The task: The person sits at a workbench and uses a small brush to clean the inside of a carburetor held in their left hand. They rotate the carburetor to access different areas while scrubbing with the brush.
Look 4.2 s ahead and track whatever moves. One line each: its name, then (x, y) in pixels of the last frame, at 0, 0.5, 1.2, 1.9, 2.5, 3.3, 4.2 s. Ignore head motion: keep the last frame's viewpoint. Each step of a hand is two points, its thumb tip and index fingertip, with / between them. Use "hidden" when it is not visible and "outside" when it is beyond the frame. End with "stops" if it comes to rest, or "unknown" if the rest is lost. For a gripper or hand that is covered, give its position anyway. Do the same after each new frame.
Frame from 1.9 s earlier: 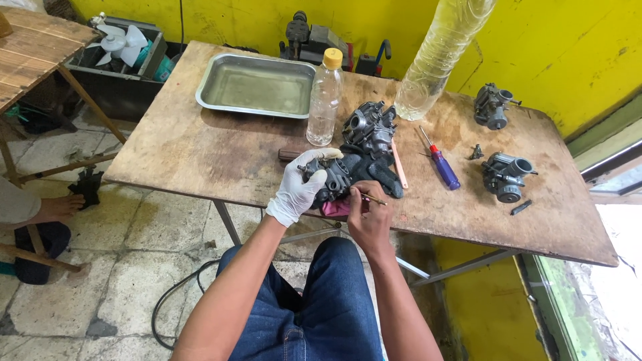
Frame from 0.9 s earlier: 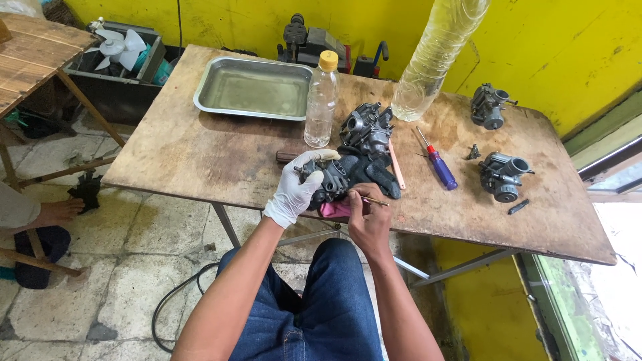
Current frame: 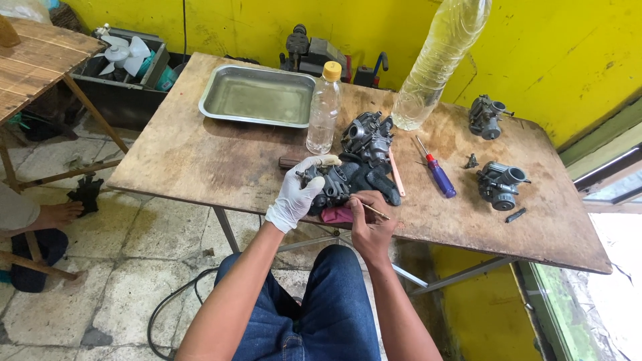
small thin brush: (372, 209) (376, 192) (362, 203) (368, 198) (373, 196) (383, 188) (373, 207)
left hand: (328, 176)/(337, 157) (327, 175)/(335, 156) (331, 175)/(336, 157) (330, 175)/(336, 156) (323, 175)/(336, 155) (314, 184)/(338, 160) (308, 186)/(330, 165)
right hand: (352, 196)/(351, 197) (360, 180)/(357, 181) (345, 183)/(343, 183) (350, 185)/(347, 186) (355, 187)/(351, 186) (366, 179)/(359, 177) (352, 201)/(356, 197)

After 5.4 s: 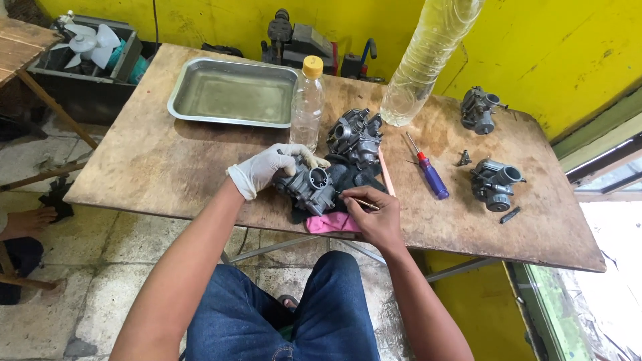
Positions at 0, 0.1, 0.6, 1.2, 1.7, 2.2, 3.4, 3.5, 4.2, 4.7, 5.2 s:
gray metal carburetor: (309, 188) (309, 185) (306, 186) (308, 191) (309, 192) (308, 194) (308, 196) (308, 195) (312, 199) stops
small thin brush: (362, 203) (362, 201) (366, 198) (362, 193) (368, 198) (363, 199) (360, 191) (361, 189) (364, 187) (363, 187) (369, 193)
left hand: (293, 174)/(319, 164) (294, 173)/(322, 165) (294, 172)/(317, 165) (293, 180)/(317, 174) (295, 184)/(322, 178) (294, 186)/(321, 180) (297, 187)/(320, 174) (294, 186)/(315, 174) (298, 192)/(314, 181) stops

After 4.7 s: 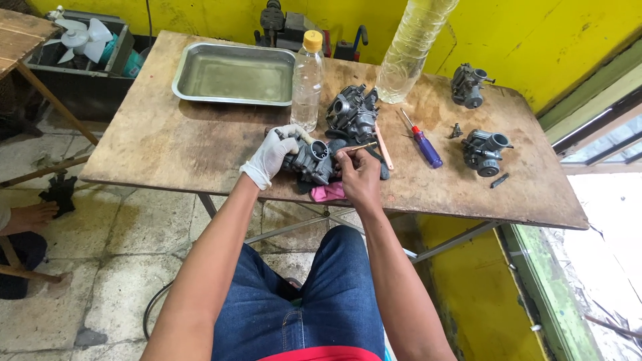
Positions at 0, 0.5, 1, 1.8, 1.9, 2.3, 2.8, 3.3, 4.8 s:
small thin brush: (359, 146) (365, 151) (361, 161) (358, 170) (358, 169) (353, 171) stops
right hand: (342, 152)/(339, 152) (347, 152)/(342, 151) (339, 164)/(342, 156) (341, 171)/(336, 163) (342, 169)/(338, 161) (340, 167)/(333, 162) (340, 168)/(333, 165) (340, 167)/(333, 161) (343, 165)/(335, 160)

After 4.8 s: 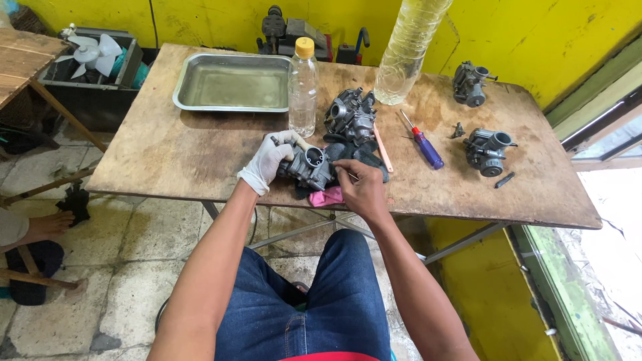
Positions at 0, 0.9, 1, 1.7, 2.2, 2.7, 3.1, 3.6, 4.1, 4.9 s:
small thin brush: (348, 174) (347, 175) (347, 174) (350, 173) (351, 175) (352, 177) (352, 176) (362, 164) (365, 161) (356, 156)
right hand: (340, 169)/(332, 164) (337, 174)/(329, 167) (338, 171)/(329, 166) (343, 172)/(334, 165) (343, 172)/(334, 166) (343, 175)/(334, 169) (342, 175)/(334, 168) (355, 163)/(347, 155) (354, 160)/(347, 151) (346, 156)/(345, 152)

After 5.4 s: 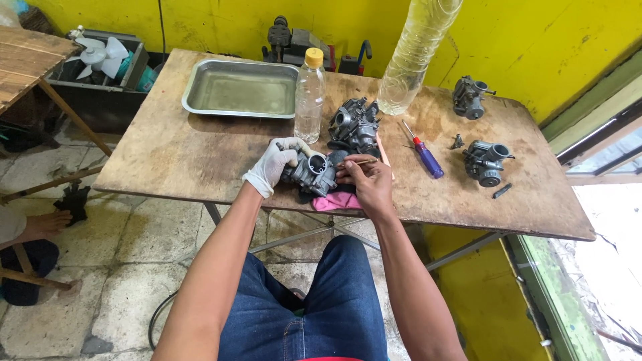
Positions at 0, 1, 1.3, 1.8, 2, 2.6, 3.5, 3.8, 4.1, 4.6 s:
right hand: (347, 161)/(345, 159) (348, 164)/(345, 160) (339, 172)/(340, 165) (341, 171)/(338, 169) (339, 171)/(337, 169) (339, 170)/(336, 167) (339, 170)/(334, 170) stops

